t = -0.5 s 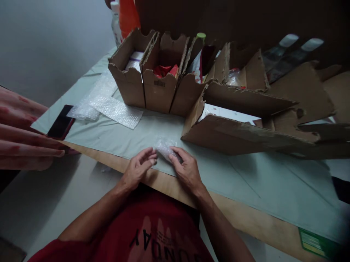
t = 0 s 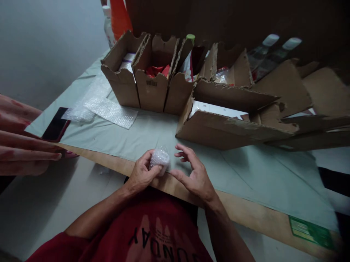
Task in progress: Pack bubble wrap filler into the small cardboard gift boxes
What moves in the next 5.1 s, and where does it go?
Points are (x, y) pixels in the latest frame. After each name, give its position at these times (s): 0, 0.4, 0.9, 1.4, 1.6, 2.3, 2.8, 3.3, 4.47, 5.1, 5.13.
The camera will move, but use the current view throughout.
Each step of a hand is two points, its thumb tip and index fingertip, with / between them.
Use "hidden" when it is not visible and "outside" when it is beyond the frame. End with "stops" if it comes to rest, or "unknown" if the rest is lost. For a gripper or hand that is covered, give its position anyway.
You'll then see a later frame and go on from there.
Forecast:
bubble wrap sheet: (160, 159) (173, 168) (226, 172) (293, 115) (275, 119) stops
cardboard box with white carton: (230, 120) (230, 120) (230, 120) (230, 120) (230, 120) (230, 120) (229, 124) (231, 114) (284, 156) (273, 136) (272, 135)
left hand: (162, 165)/(162, 155) (170, 177)/(173, 167) (181, 187)/(185, 159) (184, 165)/(187, 156) (181, 163)/(183, 155) (182, 155)/(184, 149) (204, 142)/(192, 114) (188, 149)/(176, 116) (247, 172)/(234, 143) (231, 144)/(227, 133) (230, 148)/(226, 135)
right hand: (168, 168)/(173, 145) (180, 171)/(180, 157) (238, 176)/(234, 163) (288, 119)/(299, 117) (266, 119)/(279, 122) (296, 115)/(284, 114) (248, 147)/(251, 142) (251, 148)/(260, 140) (287, 184)/(288, 171) (256, 166)/(257, 166) (255, 164)/(256, 164)

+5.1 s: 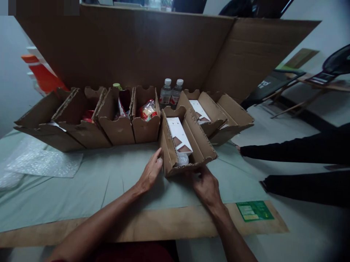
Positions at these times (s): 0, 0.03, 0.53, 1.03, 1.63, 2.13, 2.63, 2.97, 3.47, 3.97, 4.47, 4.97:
cardboard box with white carton: (183, 144) (183, 143) (173, 120) (172, 107) stops
cardboard box with cracker packet: (147, 116) (147, 116) (147, 116) (147, 116) (145, 125) (175, 178) (182, 148) (184, 147) (195, 143) stops
bubble wrap sheet: (48, 163) (48, 163) (48, 163) (48, 163) (48, 163) (48, 163) (48, 163) (48, 163) (48, 163) (48, 163) (43, 163) (67, 201)
left hand: (161, 159)/(162, 148) (162, 162)/(161, 150) (171, 154)/(170, 140) (139, 180)/(143, 168) (125, 180)/(128, 173) (127, 184)/(118, 161) (151, 178)/(142, 154) (154, 179)/(147, 157) (162, 180)/(157, 154) (106, 194)/(111, 181) (80, 212)/(85, 200) (72, 197)/(80, 187)
right hand: (187, 170)/(191, 169) (187, 168)/(190, 167) (181, 148)/(181, 145) unknown

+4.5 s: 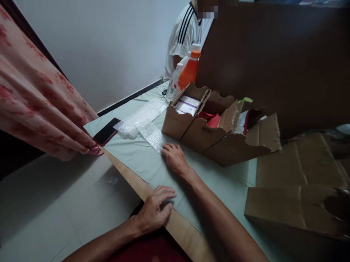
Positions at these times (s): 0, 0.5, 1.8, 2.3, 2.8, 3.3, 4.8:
cardboard box with cracker packet: (304, 222) (304, 222) (304, 222) (304, 222) (304, 222) (304, 222) outside
bubble wrap sheet: (155, 138) (181, 196) (221, 208) (217, 202) (212, 206) (211, 213) outside
left hand: (170, 204)/(177, 197) (178, 191)/(174, 180) (197, 218)/(206, 209) (198, 208)/(205, 195) (196, 205)/(202, 199) (197, 207)/(202, 199) outside
right hand: (165, 154)/(161, 153) (187, 236)/(179, 228) (223, 230)/(214, 224) (214, 230)/(207, 220) (221, 233)/(214, 219) (215, 232)/(211, 218) outside

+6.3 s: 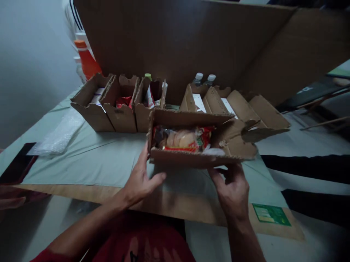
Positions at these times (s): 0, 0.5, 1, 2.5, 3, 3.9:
cardboard box with cracker packet: (194, 142) (189, 145) (188, 146) (174, 103) stops
cardboard box with red and white pouch: (149, 104) (149, 104) (149, 104) (149, 104) (149, 104) (167, 158)
left hand: (160, 166)/(150, 140) (159, 151)/(155, 133) (172, 166)/(164, 144) (161, 138)/(160, 133) (155, 164)/(160, 152) (122, 168)/(118, 154)
right hand: (204, 161)/(212, 154) (204, 175)/(210, 166) unknown

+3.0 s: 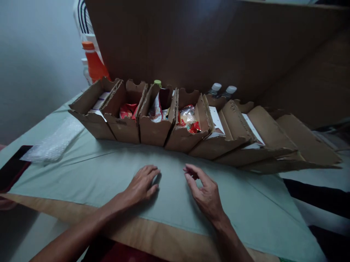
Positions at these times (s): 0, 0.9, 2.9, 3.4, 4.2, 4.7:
cardboard box with red and white pouch: (157, 116) (170, 189) (200, 155) stops
bubble wrap sheet: hidden hidden (70, 146) (75, 171) stops
long bubble wrap strip: hidden hidden (32, 142) (48, 134) outside (138, 201)
left hand: (155, 186)/(162, 172) (115, 192)/(113, 174) (81, 166)/(85, 167) (43, 153)/(43, 145) (33, 171)/(44, 162) (122, 210)/(128, 200)
right hand: (187, 174)/(184, 165) (205, 234)/(194, 218) (160, 207)/(160, 195) (133, 209)/(132, 200) (70, 194)/(78, 173) (177, 200)/(180, 189)

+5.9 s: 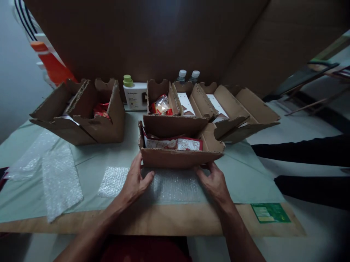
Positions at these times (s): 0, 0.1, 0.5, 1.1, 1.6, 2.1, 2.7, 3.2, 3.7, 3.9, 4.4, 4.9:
cardboard box with red and white pouch: (179, 144) (188, 145) (190, 145) (190, 145) (190, 145) (190, 140) (184, 140) stops
long bubble wrap strip: (156, 185) (156, 185) (153, 184) (151, 188) (134, 186) (127, 177) (124, 178) (128, 169) (125, 171) (127, 169) (126, 176) (126, 174)
left hand: (153, 170)/(147, 149) (159, 171)/(154, 149) (117, 175)/(114, 164) (112, 163)/(116, 158) (136, 134)/(144, 127) (157, 173)/(152, 147) (101, 218)/(116, 197) (111, 193)/(113, 176) (111, 203)/(119, 189) (116, 188)/(119, 176) (117, 189)/(120, 177) (119, 182)/(121, 172)
right hand: (194, 164)/(196, 161) (199, 164)/(201, 161) (201, 172)/(201, 166) (189, 200)/(190, 200) (163, 213)/(161, 201) (199, 161)/(201, 160) (140, 221)/(126, 218) (141, 200)/(138, 189) (132, 195)/(126, 192) (132, 195)/(128, 187) (134, 196)/(129, 185) (133, 191)/(131, 180)

